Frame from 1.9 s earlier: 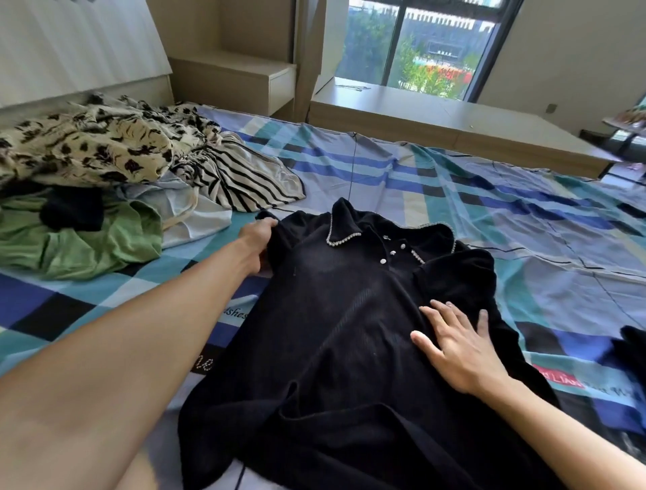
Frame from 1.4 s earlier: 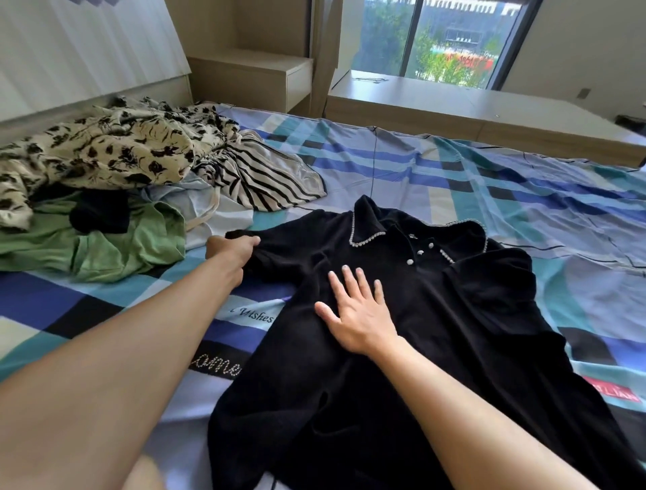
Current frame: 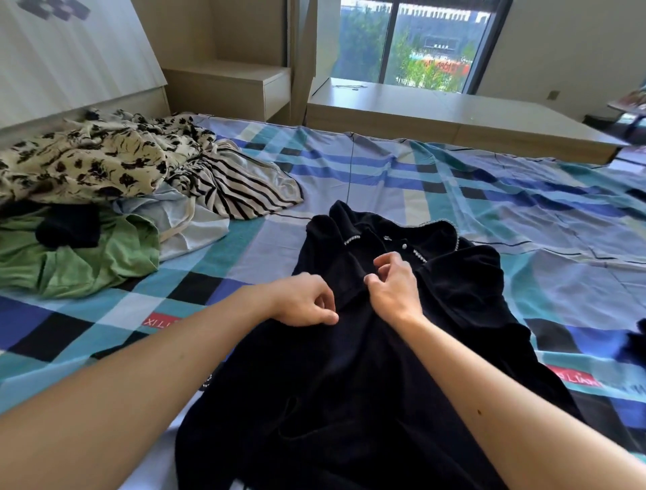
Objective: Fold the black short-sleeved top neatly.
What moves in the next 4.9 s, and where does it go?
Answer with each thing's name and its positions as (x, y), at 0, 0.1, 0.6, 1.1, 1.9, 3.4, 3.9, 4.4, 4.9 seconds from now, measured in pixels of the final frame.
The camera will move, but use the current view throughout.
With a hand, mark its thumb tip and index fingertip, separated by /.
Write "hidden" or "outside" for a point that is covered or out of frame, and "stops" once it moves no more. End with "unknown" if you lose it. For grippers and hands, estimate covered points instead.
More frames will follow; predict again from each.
black short-sleeved top with pearl-trimmed collar: (373, 354) (373, 352) (373, 329) (390, 320) (387, 323) (408, 344) (413, 345) (420, 348) (406, 345)
left hand: (337, 317)/(333, 314) (338, 318)/(333, 318) (347, 324)/(335, 313) (359, 300)/(327, 306) (350, 210)/(341, 201) (302, 337)/(268, 274) (321, 406)/(292, 361) (198, 332)/(246, 335) (310, 395)/(330, 381)
right hand: (368, 275)/(373, 265) (360, 269)/(365, 256) (322, 228)/(319, 217) (346, 217)/(349, 208) (438, 214)/(448, 211) (515, 410)/(538, 344) (511, 454)/(521, 410) (606, 414)/(601, 394) (527, 456)/(518, 414)

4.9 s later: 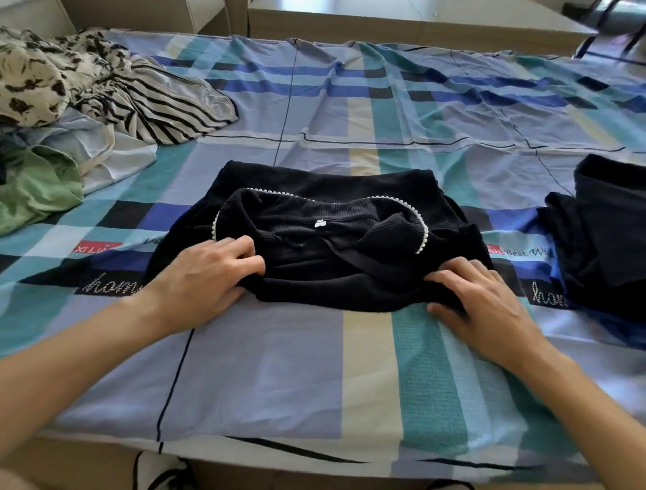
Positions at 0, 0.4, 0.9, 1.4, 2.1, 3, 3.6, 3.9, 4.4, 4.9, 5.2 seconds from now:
black short-sleeved top with pearl-trimmed collar: (328, 237) (330, 247) (329, 256) (330, 256) (329, 258) (327, 262) (330, 268) (326, 257) (327, 255) (294, 258) (259, 268)
left hand: (242, 290)/(259, 276) (228, 315)/(227, 321) (245, 273)/(250, 245) (255, 285)/(264, 260) (233, 286)/(247, 300) (209, 315)/(239, 295) (241, 175)/(223, 187) (228, 165)/(210, 162) (376, 310)/(378, 269) (274, 122)/(296, 171) (249, 187)/(252, 197)
right hand: (432, 312)/(427, 282) (468, 333)/(475, 328) (421, 273)/(415, 278) (420, 282)/(420, 291) (450, 297)/(454, 304) (437, 336)/(414, 296) (424, 200)/(433, 213) (439, 200)/(445, 206) (443, 269)/(447, 228) (302, 189)/(310, 87) (248, 184)/(248, 141)

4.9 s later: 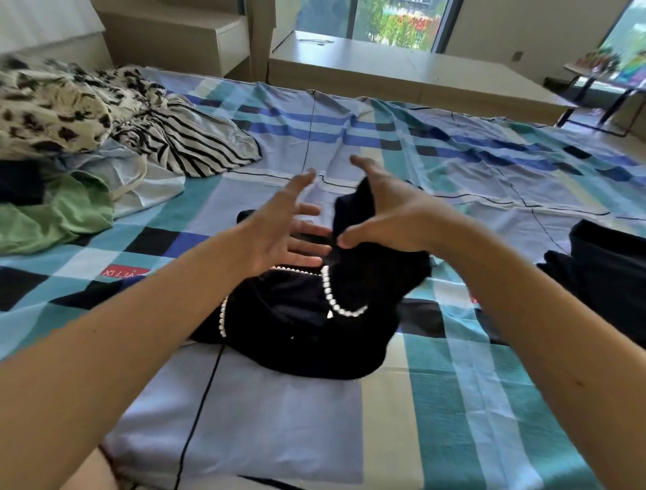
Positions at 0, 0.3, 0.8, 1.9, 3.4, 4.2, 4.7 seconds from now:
black short-sleeved top with pearl-trimmed collar: (323, 298) (283, 304) (268, 280) (269, 291) outside outside (634, 271)
left hand: (315, 176)/(325, 216) (281, 227)/(280, 235) (253, 231)/(243, 198) (260, 260)/(212, 235) outside outside (375, 232)/(377, 222)
right hand: (338, 237)/(349, 149) (290, 228)/(290, 189) (311, 276)/(311, 257) (291, 305)/(318, 262) outside outside (426, 226)/(437, 192)

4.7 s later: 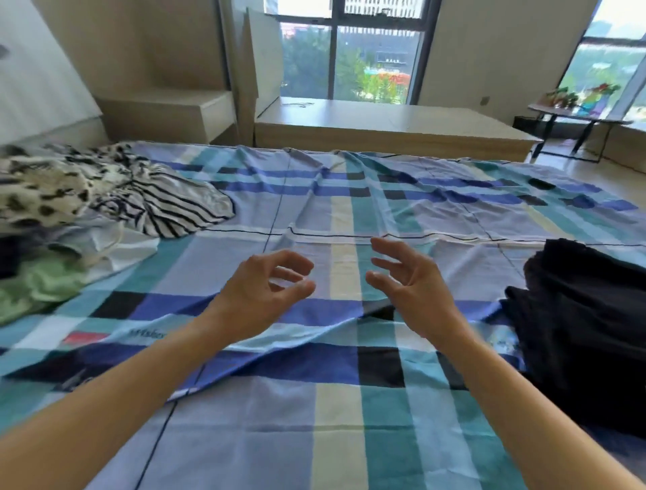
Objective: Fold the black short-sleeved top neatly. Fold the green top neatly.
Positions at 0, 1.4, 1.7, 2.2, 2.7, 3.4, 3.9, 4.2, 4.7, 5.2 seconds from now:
green top: (38, 283) outside outside (119, 297) (280, 309) (252, 347) (263, 337) (278, 331) (276, 331) (271, 319)
left hand: (312, 285)/(313, 275) (51, 297)/(61, 294) (172, 305)/(173, 306) (191, 304)/(196, 270) (248, 297)/(236, 286) (214, 468)/(226, 432) (249, 415)/(241, 410) (226, 341)/(233, 346) (197, 320)/(203, 315) (180, 226)/(186, 236)
right hand: (366, 274)/(370, 242) (145, 344)/(156, 315) (173, 263)/(145, 280) (285, 261)/(274, 259) (447, 280)/(437, 282) (406, 316)/(399, 304) (397, 325)/(391, 322) (410, 299)/(411, 305) (465, 351)/(446, 340) (427, 257)/(426, 263)

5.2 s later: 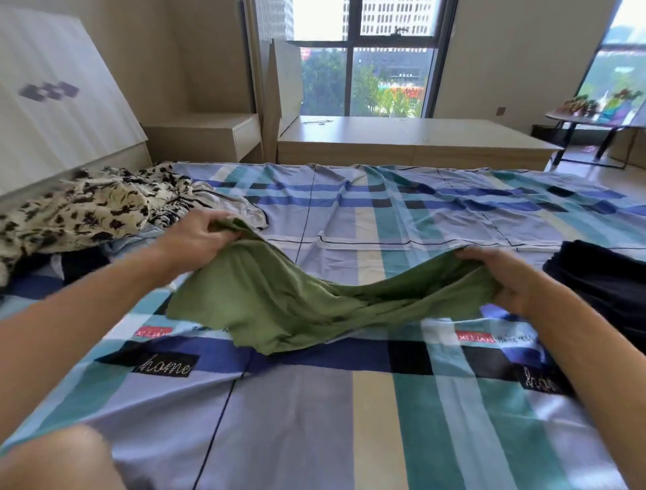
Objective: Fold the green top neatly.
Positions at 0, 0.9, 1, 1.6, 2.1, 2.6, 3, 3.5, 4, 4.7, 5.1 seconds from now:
green top: (318, 308) (310, 176) (310, 179) (347, 195) (337, 166) (341, 160) (339, 16) (328, 339) (332, 297) (324, 309) (332, 310)
left hand: (242, 232)/(247, 240) outside outside outside outside (283, 2)/(295, 8) outside (274, 381)/(271, 381) (321, 240)/(322, 220) (297, 336)/(301, 324) (319, 309)/(280, 309)
right hand: (450, 256)/(449, 262) outside outside outside outside (368, 3)/(366, 1) outside (358, 386)/(358, 381) (352, 244)/(365, 218) (366, 352)/(337, 318) (368, 327)/(397, 299)

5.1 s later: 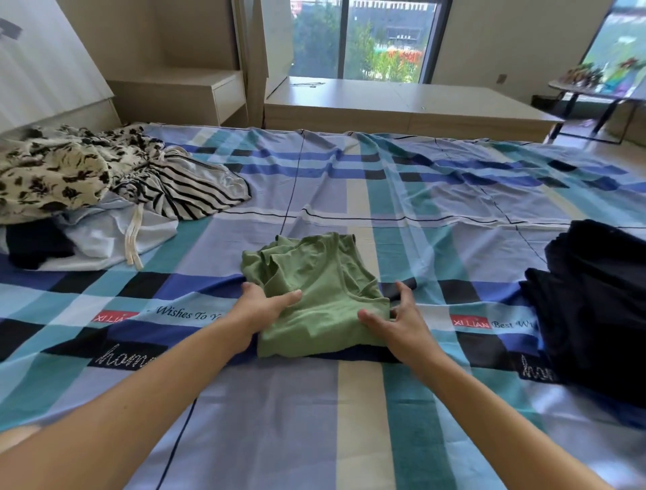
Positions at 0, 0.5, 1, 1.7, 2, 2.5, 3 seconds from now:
green top: (318, 293) (351, 361) (499, 287) outside stops
left hand: (303, 293)/(260, 291) (333, 321)/(307, 314) (449, 230)/(460, 196) outside outside/(635, 271) outside/(640, 263) (330, 260)/(331, 244)
right hand: (357, 314)/(389, 282) (381, 357)/(412, 296) (542, 295)/(539, 210) outside outside outside (392, 254)/(396, 211)

